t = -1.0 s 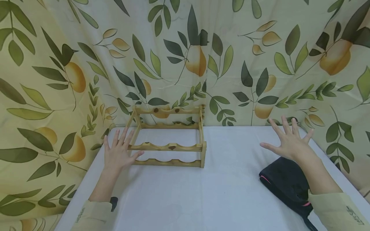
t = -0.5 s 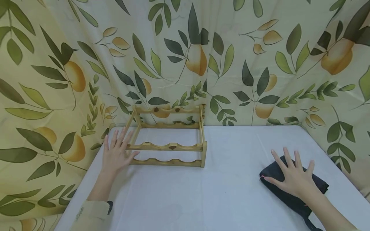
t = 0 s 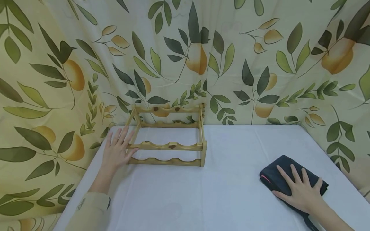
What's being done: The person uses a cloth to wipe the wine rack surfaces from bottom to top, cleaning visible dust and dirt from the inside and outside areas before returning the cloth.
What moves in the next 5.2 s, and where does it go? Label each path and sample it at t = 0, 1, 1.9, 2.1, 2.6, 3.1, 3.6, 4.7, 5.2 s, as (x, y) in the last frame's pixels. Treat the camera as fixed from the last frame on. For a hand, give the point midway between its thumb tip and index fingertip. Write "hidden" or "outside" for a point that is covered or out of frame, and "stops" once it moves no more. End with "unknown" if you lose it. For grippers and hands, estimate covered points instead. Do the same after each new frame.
dark cloth with pink trim: (291, 182) (291, 180) (253, 158) (237, 154) (202, 153) (188, 155) (189, 150) (190, 150) (192, 160)
wooden wine rack: (168, 135) (168, 135) (169, 136) (169, 136) (172, 137) (176, 138) stops
left hand: (143, 140) (140, 146) (141, 147) (142, 147) (145, 149) (149, 151) (152, 152) stops
right hand: (281, 177) (281, 177) (248, 163) (233, 162) (198, 162) (183, 165) (180, 162) (185, 157) (184, 166)

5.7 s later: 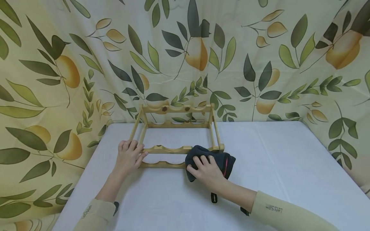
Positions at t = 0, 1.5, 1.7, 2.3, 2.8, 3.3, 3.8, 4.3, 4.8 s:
dark cloth with pink trim: (209, 163) (211, 152) (211, 142) (208, 120) (206, 111) (208, 114) (210, 119) (212, 118) (213, 117)
wooden wine rack: (179, 137) (186, 141) (190, 143) (197, 148) stops
left hand: (152, 150) (158, 153) (162, 156) (171, 163) stops
right hand: (200, 167) (200, 159) (200, 150) (199, 125) (197, 114) (202, 118) (205, 124) (208, 125) (209, 123)

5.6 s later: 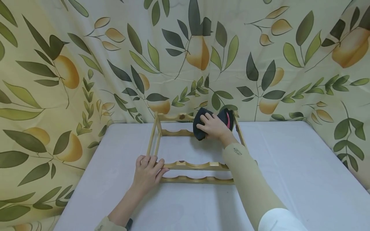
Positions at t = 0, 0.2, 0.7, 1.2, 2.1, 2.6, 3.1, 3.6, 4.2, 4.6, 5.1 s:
dark cloth with pink trim: (213, 123) (212, 124) (210, 126) (209, 127) (212, 123) (208, 124) (192, 122) (190, 119) (190, 118) (192, 118) (192, 125)
right hand: (207, 131) (206, 133) (205, 133) (204, 135) (205, 129) (202, 130) (188, 129) (187, 123) (187, 122) (187, 124) (188, 135)

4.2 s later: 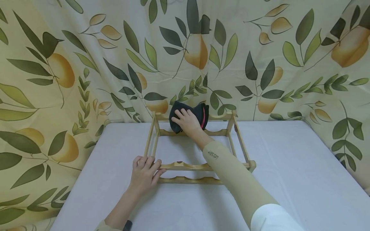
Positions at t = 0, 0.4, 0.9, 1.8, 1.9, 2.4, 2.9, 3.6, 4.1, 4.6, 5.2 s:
dark cloth with pink trim: (188, 117) (190, 117) (190, 125) (190, 125) (191, 126) (191, 126) (190, 123) (190, 126) (190, 124) (188, 126) (191, 105)
right hand: (185, 122) (185, 124) (186, 135) (186, 133) (187, 134) (186, 134) (185, 132) (186, 134) (185, 133) (182, 135) (185, 114)

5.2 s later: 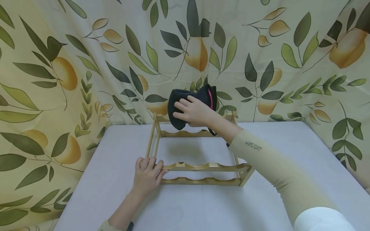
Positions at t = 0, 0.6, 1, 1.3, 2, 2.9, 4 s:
dark cloth with pink trim: (191, 107) (228, 105) (253, 108) (266, 115) (272, 125) stops
wooden wine rack: (197, 150) (198, 150) (197, 150) (196, 149) (196, 149) (196, 151) (185, 154)
left hand: (171, 167) (174, 170) (179, 172) (181, 173) (164, 171) (168, 183) (177, 194)
right hand: (186, 115) (218, 113) (242, 115) (255, 121) (263, 130) stops

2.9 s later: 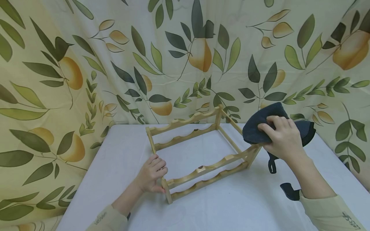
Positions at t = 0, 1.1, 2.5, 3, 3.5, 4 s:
wooden wine rack: (199, 151) (188, 153) (195, 157) (197, 156) (200, 155) (202, 154)
left hand: (172, 182) (180, 193) (172, 173) (181, 181) (192, 183) (189, 179)

